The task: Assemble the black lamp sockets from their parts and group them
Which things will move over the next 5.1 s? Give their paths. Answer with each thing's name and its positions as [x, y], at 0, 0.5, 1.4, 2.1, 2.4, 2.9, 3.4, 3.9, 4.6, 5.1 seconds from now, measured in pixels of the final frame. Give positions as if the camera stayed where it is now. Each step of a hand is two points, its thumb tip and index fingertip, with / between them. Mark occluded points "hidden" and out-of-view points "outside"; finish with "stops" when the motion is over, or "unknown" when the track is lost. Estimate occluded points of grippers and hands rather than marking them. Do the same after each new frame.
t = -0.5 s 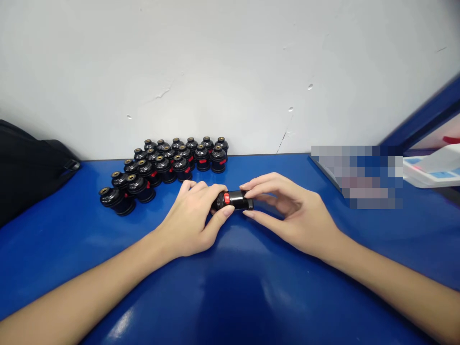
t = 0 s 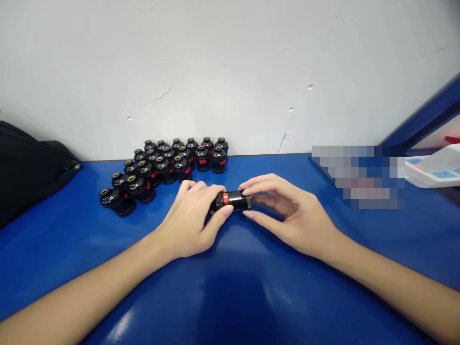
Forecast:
black threaded ring: [249, 201] [249, 201] [257, 190] [249, 166] [251, 159] stops
black socket body with red switch: [234, 199] [234, 199] [233, 197] [234, 198] [233, 197] [235, 199] [240, 206] [240, 204] [242, 206] [243, 198]
right hand: [248, 212]/[246, 197] [249, 211]/[245, 197] [261, 199]/[250, 183] [249, 185]/[246, 169] [246, 171]/[246, 156] [240, 188]/[235, 201] [240, 219]/[235, 203] [240, 210]/[238, 199] [244, 216]/[245, 203] [246, 208]/[251, 193]

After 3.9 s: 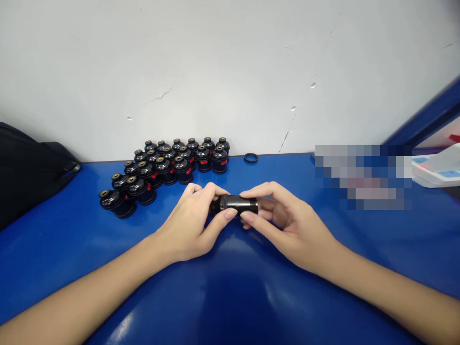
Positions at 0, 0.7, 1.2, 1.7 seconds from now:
black socket body with red switch: [242, 205] [245, 207] [246, 199] [264, 183]
left hand: [233, 209]/[230, 204] [235, 214]/[230, 201] [234, 212]/[227, 193] [233, 208]/[226, 190]
right hand: [243, 212]/[241, 200] [247, 217]/[248, 205] [249, 210]/[254, 194] [266, 191]/[258, 173]

